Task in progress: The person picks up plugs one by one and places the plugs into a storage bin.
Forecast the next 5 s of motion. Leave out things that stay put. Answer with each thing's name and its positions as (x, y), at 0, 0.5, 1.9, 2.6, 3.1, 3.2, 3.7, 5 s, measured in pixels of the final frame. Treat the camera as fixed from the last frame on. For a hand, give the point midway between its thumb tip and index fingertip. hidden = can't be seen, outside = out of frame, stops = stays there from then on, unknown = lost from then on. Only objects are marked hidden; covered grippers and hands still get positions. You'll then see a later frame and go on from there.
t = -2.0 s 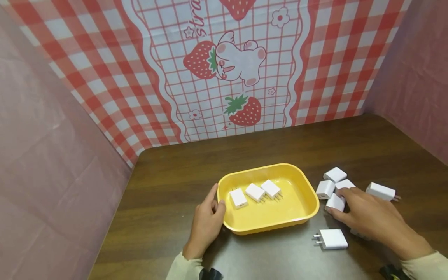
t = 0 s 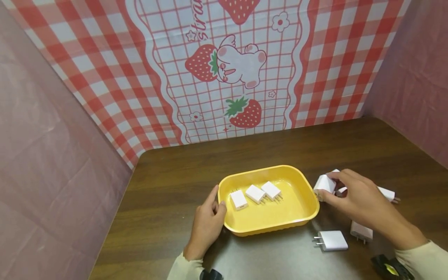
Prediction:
white USB wall plug: (325, 185) (297, 187) (246, 213) (245, 218) stops
right hand: (325, 186) (297, 188) (251, 215) (247, 209) (267, 193) (271, 193) (291, 188) (338, 191)

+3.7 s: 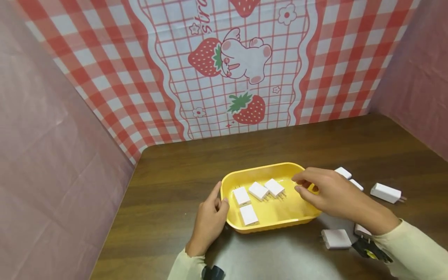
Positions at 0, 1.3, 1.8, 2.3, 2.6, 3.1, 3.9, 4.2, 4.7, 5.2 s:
white USB wall plug: (386, 193) (386, 193) (386, 193) (386, 193) (386, 193) (386, 193) (403, 182) (397, 182) (393, 184) (388, 169)
right hand: (296, 186) (344, 190) (374, 189) (402, 189) (404, 193) (402, 197) (388, 179) (386, 182) (385, 182) (374, 167)

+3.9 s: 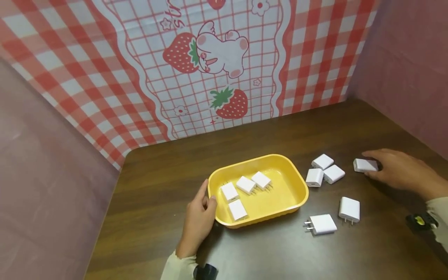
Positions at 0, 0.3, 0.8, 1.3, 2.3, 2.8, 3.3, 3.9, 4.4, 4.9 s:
white USB wall plug: (365, 166) (363, 166) (361, 168) (352, 153) (313, 157) (293, 165) (278, 172) (254, 196) (248, 205) (248, 206)
right hand: (368, 163) (366, 166) (365, 166) (353, 153) (316, 156) (295, 164) (280, 175) (257, 197) (254, 205) (254, 205)

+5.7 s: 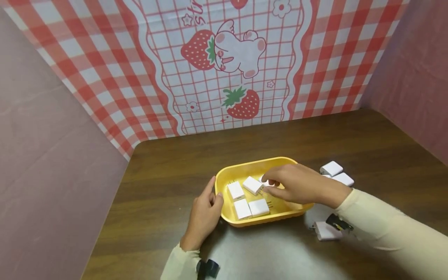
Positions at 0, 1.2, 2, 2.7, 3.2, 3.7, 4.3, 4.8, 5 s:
white USB wall plug: (343, 180) (343, 180) (343, 180) (341, 180) (342, 179) (345, 180) (343, 175) (332, 169) (324, 170)
right hand: (267, 187) (306, 174) (327, 173) (333, 175) (335, 181) (339, 180) (338, 173) (330, 169) (323, 169)

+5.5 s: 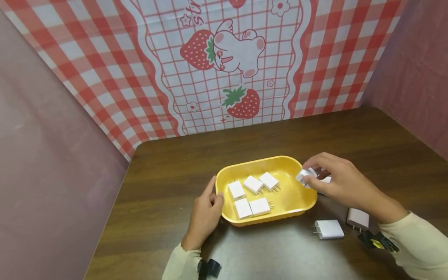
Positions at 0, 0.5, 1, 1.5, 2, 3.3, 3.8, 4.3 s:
white USB wall plug: (306, 177) (291, 185) (287, 194) (287, 195) (287, 195) stops
right hand: (306, 175) (288, 186) (283, 194) (285, 197) (284, 195) (314, 179) (335, 186) (347, 196)

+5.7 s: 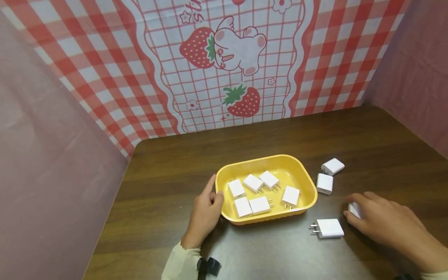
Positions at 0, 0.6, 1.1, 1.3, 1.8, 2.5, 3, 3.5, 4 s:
white USB wall plug: (355, 210) (352, 208) (352, 206) (352, 205) (350, 202) (337, 193) (325, 184) (319, 175) (298, 172)
right hand: (349, 207) (348, 204) (349, 202) (349, 201) (345, 198) (333, 187) (323, 180) (316, 172) (296, 171)

